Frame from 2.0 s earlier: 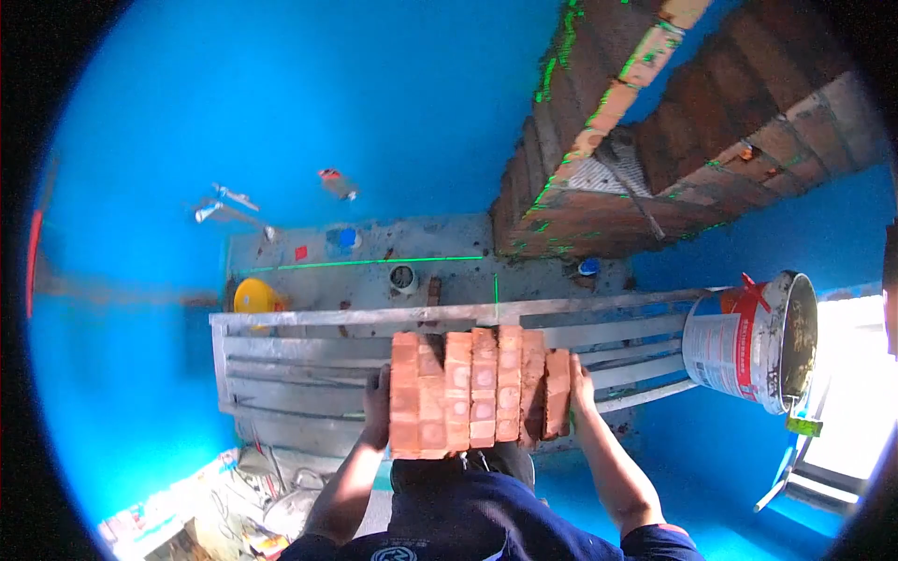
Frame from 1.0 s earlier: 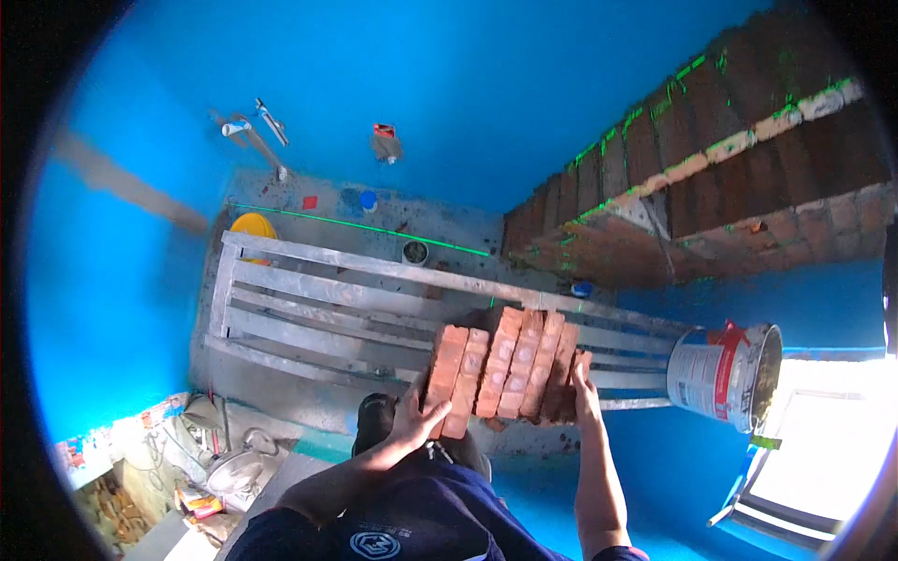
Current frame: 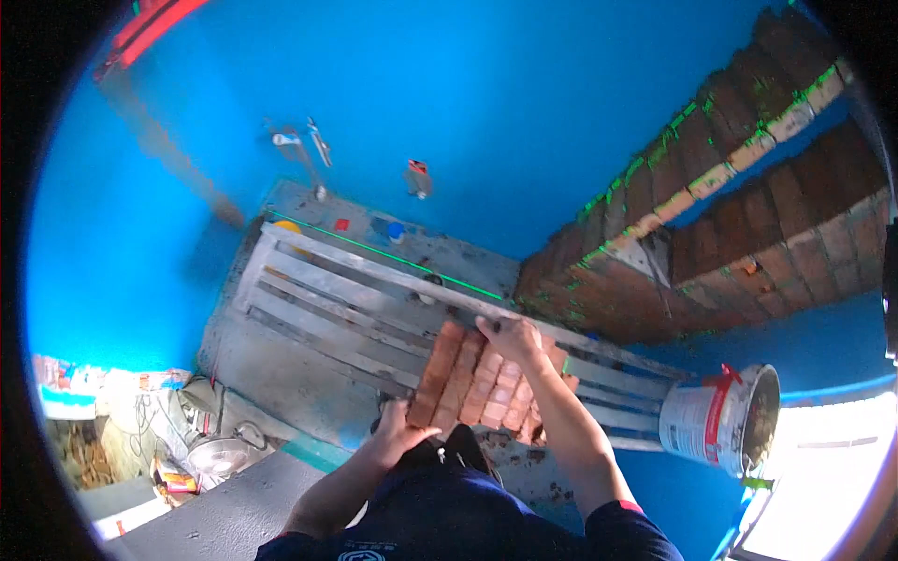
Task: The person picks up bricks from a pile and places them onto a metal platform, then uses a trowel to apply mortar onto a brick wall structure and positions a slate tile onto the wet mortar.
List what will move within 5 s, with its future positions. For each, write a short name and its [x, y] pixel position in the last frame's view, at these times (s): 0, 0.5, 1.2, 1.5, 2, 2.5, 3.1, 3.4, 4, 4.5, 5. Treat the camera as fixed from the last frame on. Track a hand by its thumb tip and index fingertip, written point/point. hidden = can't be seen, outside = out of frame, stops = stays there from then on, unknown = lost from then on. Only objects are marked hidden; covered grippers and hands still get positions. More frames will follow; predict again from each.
stack of red bricks: [488, 381] [511, 365] stops
left hand: [432, 419]/[435, 409] [371, 392]/[387, 402] [322, 440]/[322, 438] [271, 433]/[272, 435] [212, 400]/[215, 401] [203, 263]/[202, 260] [336, 231]/[338, 224] [334, 226]/[332, 219] [343, 219]/[344, 211] [303, 173]/[296, 168] [313, 123]/[307, 131]
right hand: [481, 320]/[498, 321] [458, 355]/[476, 326] [364, 384]/[374, 358] [364, 323]/[396, 318] [367, 322]/[393, 322] [365, 314]/[390, 313] [353, 299]/[386, 303] [345, 297]/[377, 304] [358, 265]/[385, 282] [263, 207]/[302, 235] [299, 232]/[320, 253]

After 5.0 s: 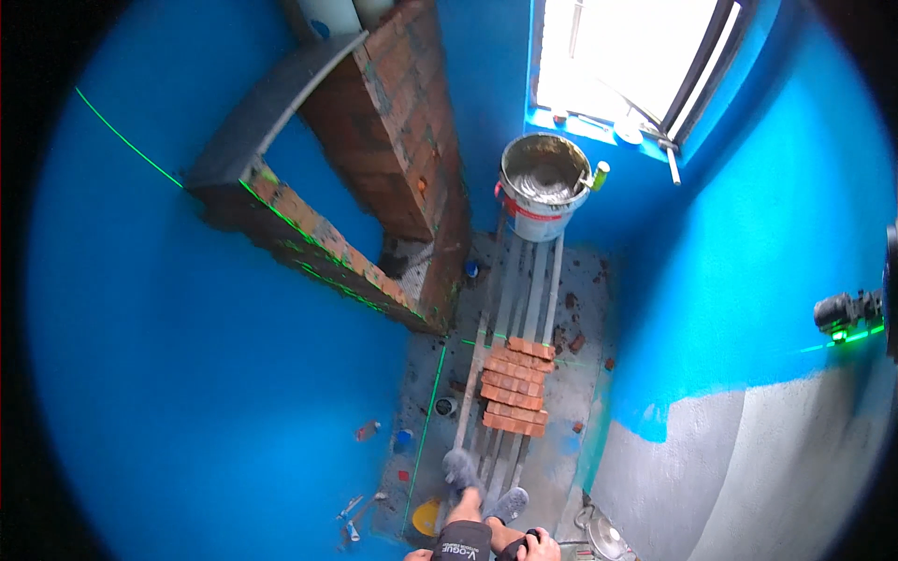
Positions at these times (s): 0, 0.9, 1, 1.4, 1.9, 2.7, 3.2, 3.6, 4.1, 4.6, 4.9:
green-handled trowel: [589, 181] [589, 181] [589, 181] [589, 181] [594, 178] [582, 189] [562, 173] [553, 139] [482, 31] [462, 38] [463, 47]
left hand: [432, 552]/[435, 553] [425, 500]/[422, 499] [414, 443]/[414, 435] [261, 110]/[256, 121] [258, 127]/[241, 151] [204, 180]/[195, 203] [245, 146]/[232, 169] [261, 133]/[238, 160] [292, 144]/[258, 179] [307, 139]/[271, 173] [309, 139]/[273, 171]
right hand: [522, 547]/[528, 536] [603, 462]/[611, 464] [615, 424]/[617, 429] [615, 247]/[615, 257] [610, 213]/[607, 212] [568, 216]/[566, 220] [554, 196]/[553, 201] [546, 184]/[549, 183] [478, 75]/[483, 79] [454, 72]/[466, 67] [465, 84]/[475, 79]

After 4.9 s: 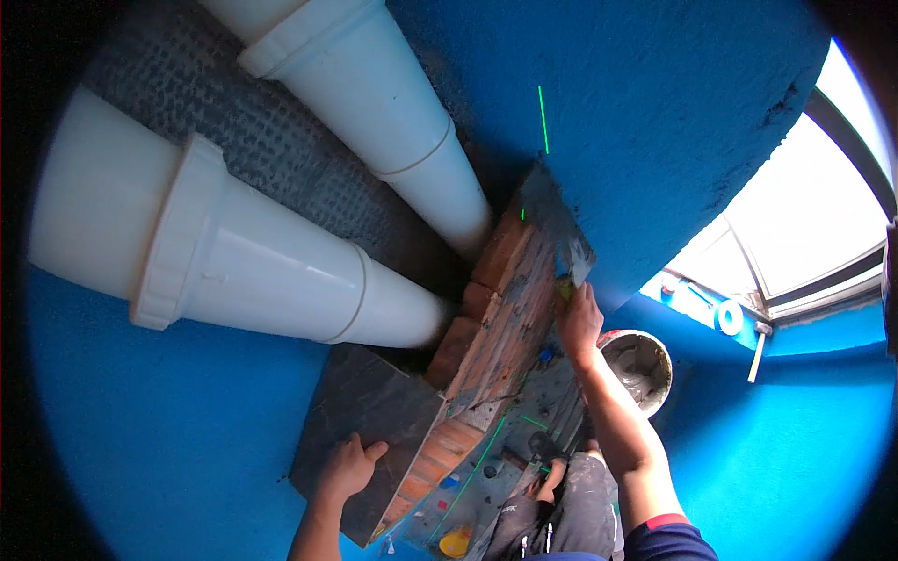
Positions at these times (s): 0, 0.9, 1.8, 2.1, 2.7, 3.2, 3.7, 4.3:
green-handled trowel: [567, 252] [531, 251] [638, 381] [630, 363] [627, 356] [599, 408] [526, 326] [514, 358]
left hand: [384, 442]/[352, 438] [384, 444]/[357, 447] [365, 430]/[346, 435] [348, 431]/[328, 434] [336, 451]/[323, 457] [308, 444]/[287, 437] unknown
right hand: [560, 295]/[574, 287] [526, 306]/[543, 286] [614, 411]/[615, 410] [621, 373]/[620, 379] [607, 387]/[610, 391] [584, 452]/[584, 447] [508, 380]/[523, 370] [518, 398]/[528, 387]

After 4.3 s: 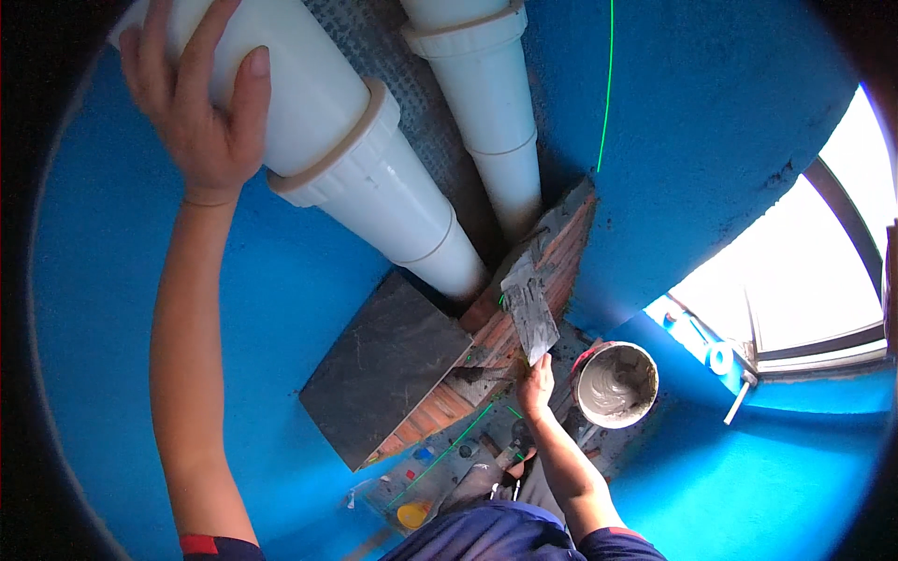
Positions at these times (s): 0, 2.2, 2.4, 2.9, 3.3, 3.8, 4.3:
green-handled trowel: [532, 325] [621, 416] [626, 421] [645, 410] [640, 424] [658, 427] [649, 414]
right hand: [525, 364]/[535, 356] [605, 434]/[603, 441] [609, 436]/[613, 442] [629, 434]/[633, 437] [633, 447]/[637, 447] [648, 445]/[654, 448] [647, 429]/[657, 435]

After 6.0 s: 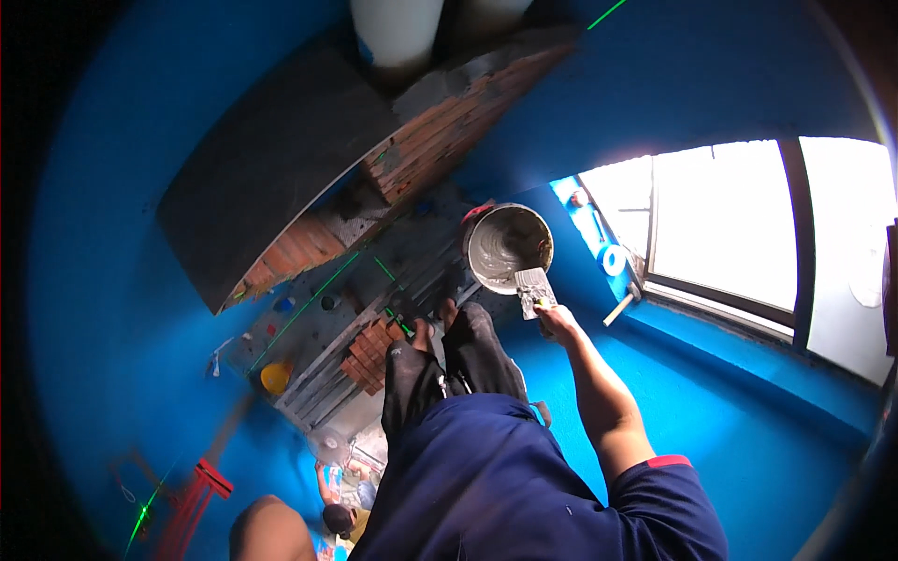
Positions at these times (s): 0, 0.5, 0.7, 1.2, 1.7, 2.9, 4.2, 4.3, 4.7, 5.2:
green-handled trowel: [536, 295] [531, 273] [527, 278] [516, 254] [513, 246] [443, 197] [434, 247] [437, 249] [383, 244] [426, 218]
right hand: [535, 307]/[542, 323] [519, 302]/[523, 307] [519, 302]/[518, 307] [508, 266]/[508, 272] [502, 269]/[504, 275] [425, 295]/[432, 276] [450, 292]/[454, 262] [448, 297]/[454, 270] [406, 286]/[409, 266] [424, 277]/[435, 256]

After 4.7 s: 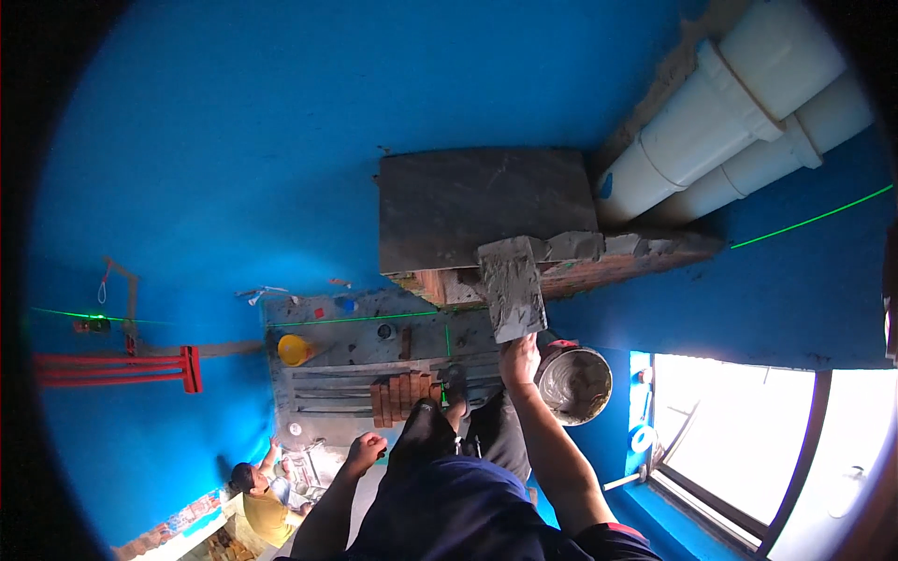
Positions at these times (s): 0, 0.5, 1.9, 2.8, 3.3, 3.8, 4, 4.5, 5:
green-handled trowel: [514, 299] [556, 301] [604, 333] [584, 338] [491, 311] [576, 414] [580, 399] [574, 365] [582, 377]
left hand: [385, 440]/[383, 443] [384, 444]/[383, 447] [398, 389]/[388, 397] [381, 413]/[380, 421] [372, 431]/[371, 435] [367, 433]/[367, 427] [358, 421]/[355, 419] [377, 437]/[374, 442] [404, 425]/[403, 427]
right hand: [509, 340]/[521, 327] [528, 342]/[544, 332] [555, 381]/[566, 378] [540, 374]/[559, 361] [491, 354]/[503, 340] [551, 431]/[556, 433] [554, 414]/[554, 421] [566, 367]/[568, 374] [577, 410]/[578, 415]

